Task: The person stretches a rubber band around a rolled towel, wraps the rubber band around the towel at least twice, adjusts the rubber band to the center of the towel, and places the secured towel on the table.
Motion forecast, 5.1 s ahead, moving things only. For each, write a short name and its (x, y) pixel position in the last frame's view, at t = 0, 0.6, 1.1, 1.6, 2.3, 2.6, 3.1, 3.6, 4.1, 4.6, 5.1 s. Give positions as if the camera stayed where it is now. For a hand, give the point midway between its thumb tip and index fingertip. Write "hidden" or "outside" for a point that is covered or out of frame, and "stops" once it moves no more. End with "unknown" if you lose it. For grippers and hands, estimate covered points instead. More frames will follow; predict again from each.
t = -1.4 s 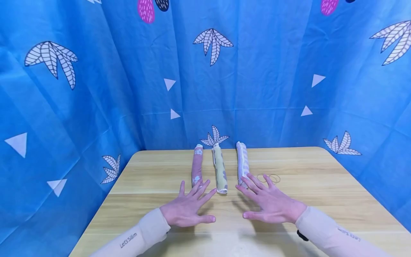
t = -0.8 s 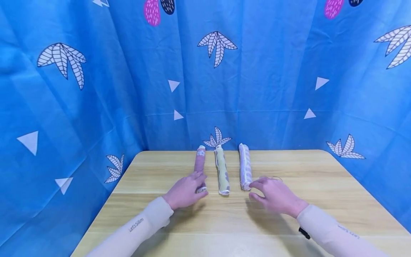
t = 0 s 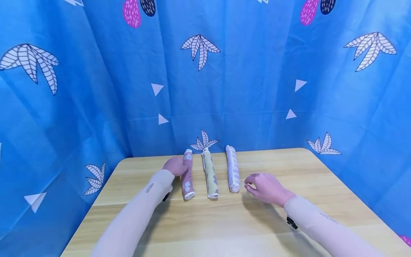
pink floral rolled towel: (187, 174) (188, 174) (187, 174) (187, 169) (193, 173) (194, 181) (197, 192) (198, 195) (199, 196) stops
left hand: (184, 168) (186, 162) (185, 162) (185, 160) (197, 164) (199, 175) (202, 189) (202, 194) (201, 195) stops
right hand: (244, 188) (248, 188) (252, 190) (254, 189) (251, 189) (249, 187) (250, 186) (251, 184) (245, 180) (249, 190) (240, 184)

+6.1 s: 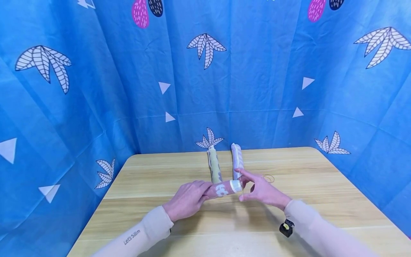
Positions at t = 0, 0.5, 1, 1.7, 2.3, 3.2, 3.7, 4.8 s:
pink floral rolled towel: (205, 193) (206, 193) (206, 195) (210, 195) (210, 194) (212, 196) (199, 193) (207, 207)
thin tan rubber band: (241, 186) (242, 188) (238, 187) (232, 188) (229, 186) (227, 181) (213, 176) (227, 187)
left hand: (208, 192) (209, 191) (211, 193) (221, 191) (223, 191) (227, 195) (208, 178) (225, 192)
right hand: (235, 184) (234, 185) (232, 186) (225, 188) (224, 189) (221, 186) (222, 195) (223, 183)

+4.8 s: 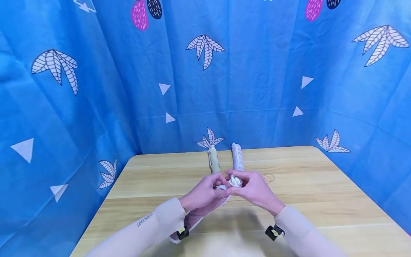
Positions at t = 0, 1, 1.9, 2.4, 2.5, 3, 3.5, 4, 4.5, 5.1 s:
pink floral rolled towel: (207, 206) (211, 192) (206, 193) (205, 191) (205, 191) (206, 194) (205, 194) (202, 194) (205, 196) (209, 196)
left hand: (224, 190) (220, 190) (218, 193) (223, 190) (223, 191) (218, 198) (221, 193) (222, 194) (218, 197) (223, 195)
right hand: (223, 182) (226, 181) (225, 190) (227, 186) (227, 186) (224, 190) (228, 185) (228, 185) (226, 184) (228, 190)

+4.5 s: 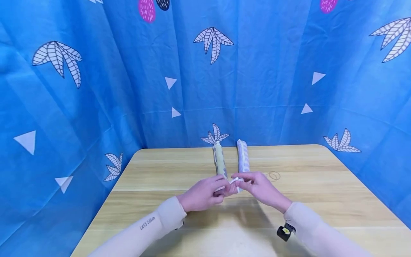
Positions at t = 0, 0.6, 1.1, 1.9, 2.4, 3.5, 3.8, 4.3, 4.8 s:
left hand: (224, 196) (229, 194) (224, 195) (224, 190) (226, 187) (222, 192) stops

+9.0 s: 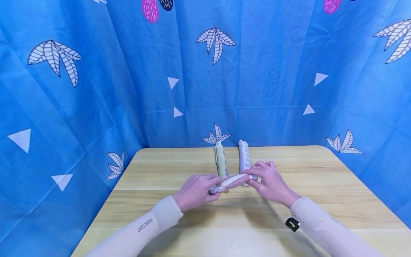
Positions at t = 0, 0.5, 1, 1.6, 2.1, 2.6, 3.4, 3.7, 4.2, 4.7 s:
left hand: (219, 190) (220, 193) (225, 190) (219, 193) (221, 191) (224, 191) (222, 192) (218, 192) (224, 187) (228, 190)

